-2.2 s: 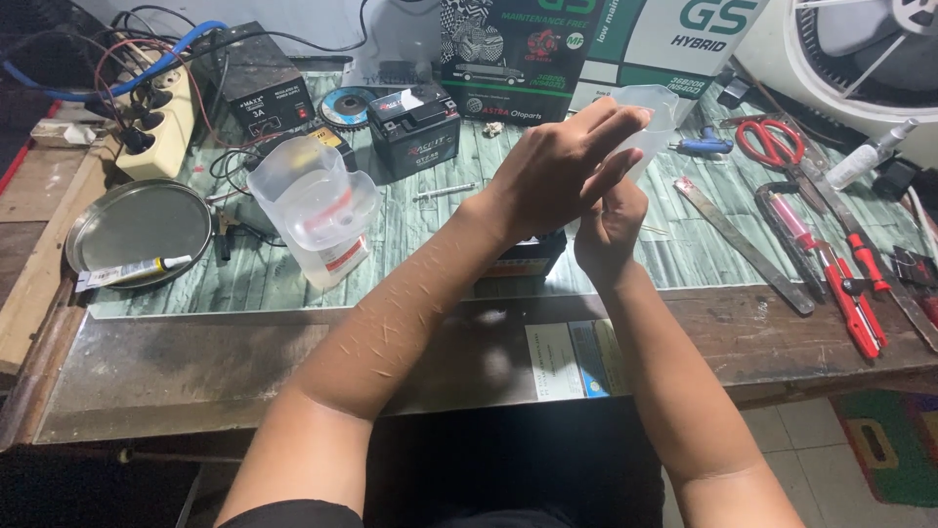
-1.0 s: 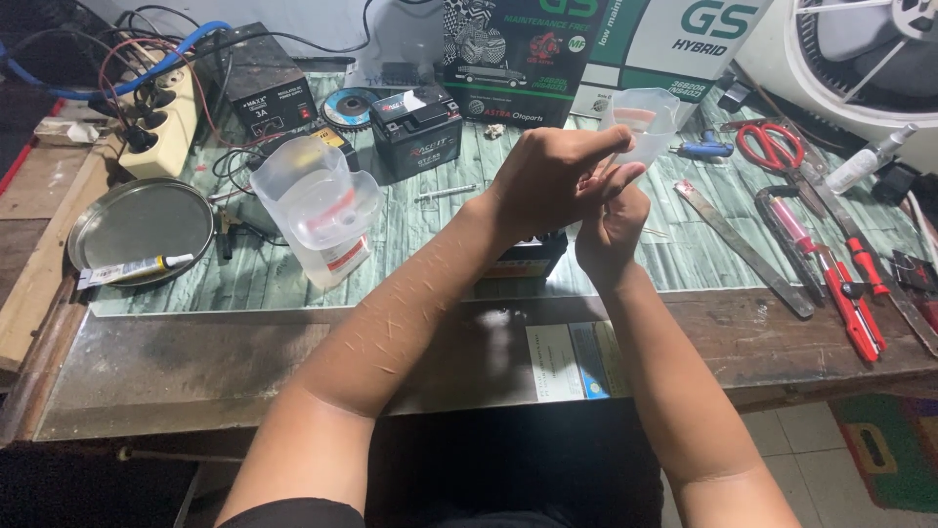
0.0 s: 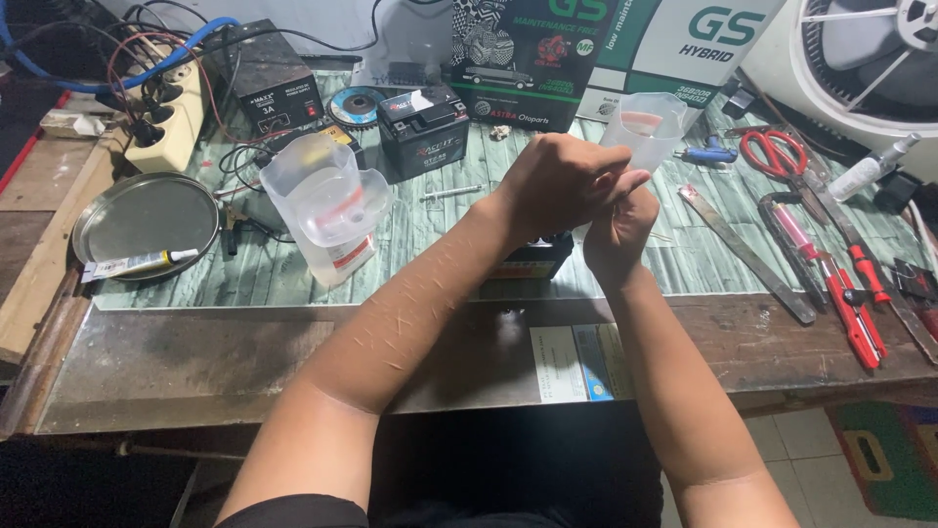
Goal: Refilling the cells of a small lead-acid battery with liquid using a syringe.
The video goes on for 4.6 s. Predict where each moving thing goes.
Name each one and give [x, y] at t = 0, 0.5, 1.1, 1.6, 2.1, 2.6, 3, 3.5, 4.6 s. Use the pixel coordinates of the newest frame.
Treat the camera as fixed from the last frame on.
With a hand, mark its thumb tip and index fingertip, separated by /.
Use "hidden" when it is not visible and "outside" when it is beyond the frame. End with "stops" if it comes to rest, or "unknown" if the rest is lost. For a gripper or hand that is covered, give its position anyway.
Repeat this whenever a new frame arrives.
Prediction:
thin clear syringe with white plunger: hidden hidden [449, 67] [303, 136] [329, 166] [312, 165] [321, 159] [318, 161] [319, 139]
left hand: [632, 172]/[616, 173] [633, 176]/[627, 159] [446, 68]/[418, 55] [309, 109]/[299, 105] [308, 138]/[271, 147] [301, 128]/[255, 106] [306, 122]/[258, 104] [325, 121]/[256, 102] [310, 76]/[286, 71]
right hand: [618, 181]/[584, 202] [646, 181]/[611, 207] [431, 76]/[450, 98] [288, 108]/[350, 137] [301, 140]/[320, 147] [305, 138]/[326, 153] [306, 137]/[328, 148] [312, 148]/[330, 151] [308, 150]/[326, 153]

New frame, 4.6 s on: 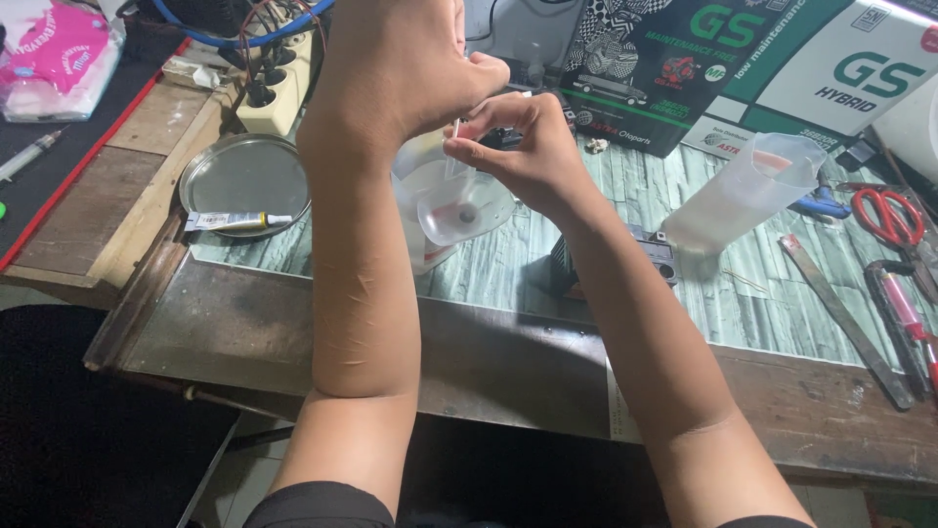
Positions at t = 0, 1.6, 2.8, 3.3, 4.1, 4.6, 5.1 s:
thin clear syringe with white plunger: [454, 135] [720, 178] [690, 211] [689, 205] [678, 205] [672, 212] [665, 212]
left hand: [461, 70]/[439, 62] [651, 68]/[577, 100] [755, 135]/[770, 143] [768, 165]/[755, 194] [763, 180]/[754, 226] [747, 174]/[741, 240] [730, 168]/[700, 234]
right hand: [442, 144]/[457, 150] [715, 183]/[713, 182] [660, 226]/[654, 232] [648, 226]/[651, 233] [637, 224]/[649, 214] [647, 219]/[645, 213] [640, 220]/[639, 228]

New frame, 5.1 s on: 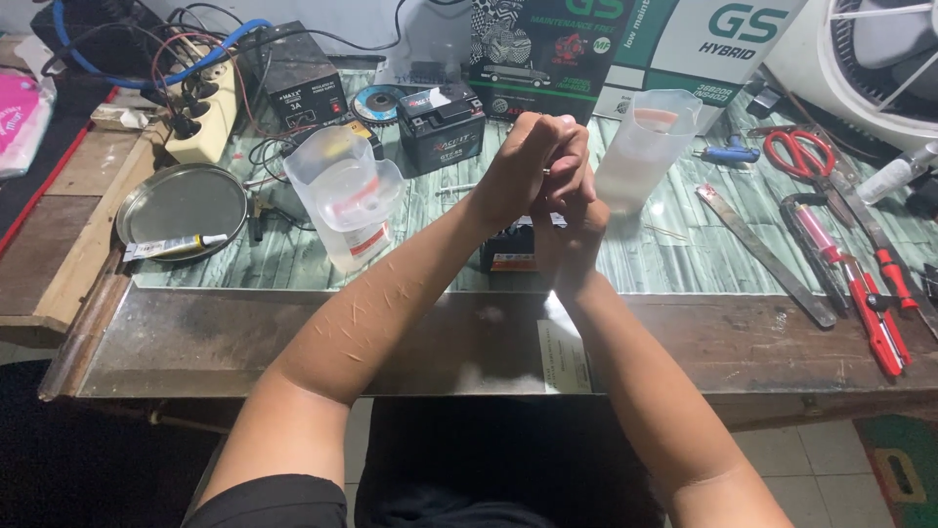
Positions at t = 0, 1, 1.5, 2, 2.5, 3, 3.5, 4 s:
thin clear syringe with white plunger: [548, 172] [541, 172] [542, 181] [540, 189] [545, 185] stops
left hand: [579, 119]/[571, 184] [561, 134]/[579, 145] [556, 154]/[565, 154] [562, 155]/[558, 151] [557, 175]/[555, 158] [556, 172]/[555, 149] [559, 172]/[558, 154] [561, 175]/[557, 162]

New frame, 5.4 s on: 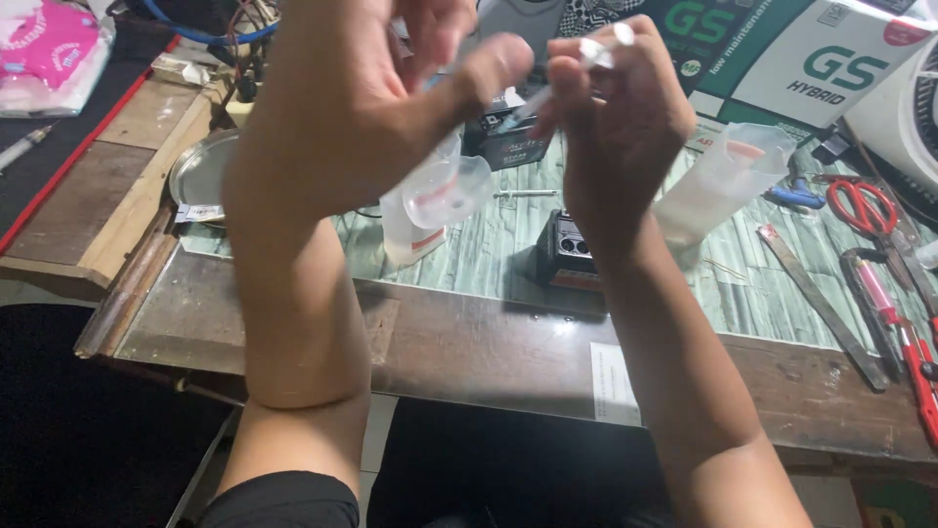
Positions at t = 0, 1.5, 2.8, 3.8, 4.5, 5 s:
thin clear syringe with white plunger: [560, 82] [425, 134] [430, 119] [438, 103] [583, 36] [777, 146]
left hand: [535, 73]/[449, 75] [424, 102]/[425, 99] [430, 81]/[423, 72] [452, 38]/[451, 50] outside [569, 15]/outside
right hand: [565, 61]/[573, 61] [417, 115]/[447, 123] [413, 123]/[433, 133] [414, 128]/[436, 135] [560, 49]/[571, 60] [794, 144]/[767, 122]

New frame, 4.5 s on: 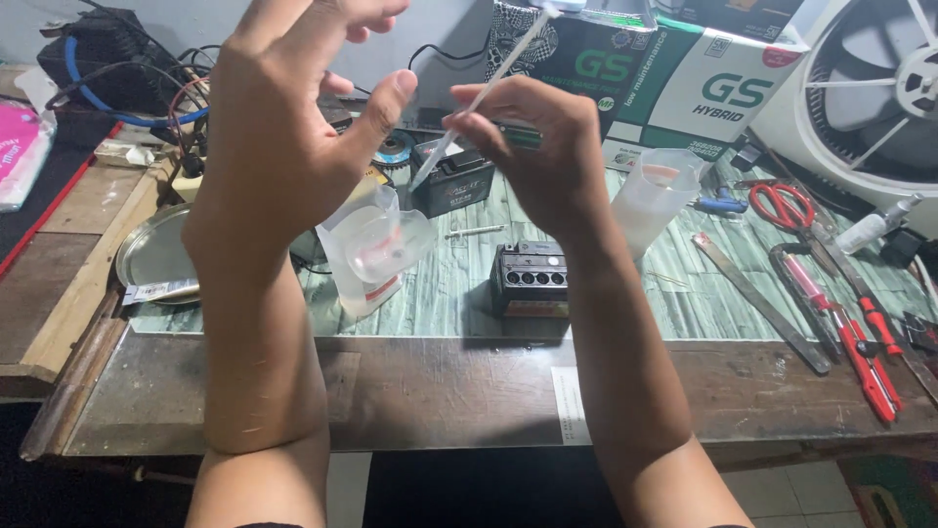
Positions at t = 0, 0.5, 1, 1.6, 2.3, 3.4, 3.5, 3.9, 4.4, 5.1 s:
thin clear syringe with white plunger: [472, 107] [669, 174] [642, 194] [630, 196] [614, 216] [596, 216] [594, 218] [587, 222] stops
left hand: [400, 76]/[402, 11] [456, 91]/[430, 61] [471, 109]/[431, 89] [453, 118]/[413, 123] [618, 228]/[667, 168] [623, 240]/[634, 152] [621, 240]/[633, 158] [620, 247]/[617, 170] stops
right hand: [453, 120]/[467, 126] [679, 172]/[658, 153] [642, 203]/[628, 187] [629, 208]/[619, 192] [601, 229]/[585, 221] [600, 228]/[579, 231] [596, 228]/[578, 229] [591, 225]/[577, 221] stops

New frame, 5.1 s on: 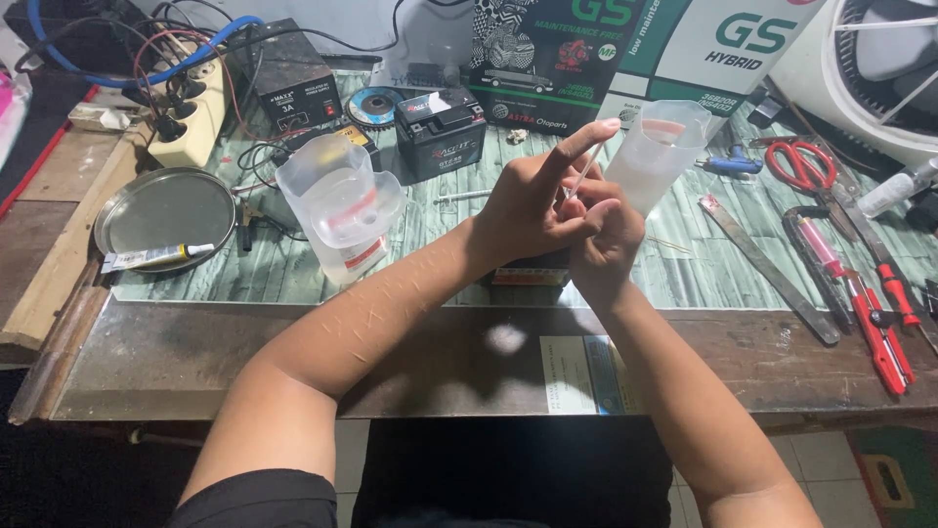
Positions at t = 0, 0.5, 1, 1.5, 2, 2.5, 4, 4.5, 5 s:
thin clear syringe with white plunger: [573, 188] [575, 195] [576, 194] [570, 196] [571, 195] [575, 195] [291, 110] [313, 142] [314, 166]
left hand: [612, 207]/[607, 125] [614, 225]/[615, 132] [613, 218]/[615, 146] [606, 204]/[607, 161] [606, 192]/[602, 179] [601, 190]/[586, 198] [303, 68]/[305, 74] [336, 101]/[315, 99] [342, 162]/[337, 155]
right hand: [575, 192]/[562, 185] [565, 197]/[569, 181] [573, 195]/[574, 187] [566, 201]/[560, 216] [566, 201]/[559, 219] [561, 205]/[559, 219] [289, 95]/[323, 123] [391, 26]/[404, 41] [293, 159]/[352, 148]

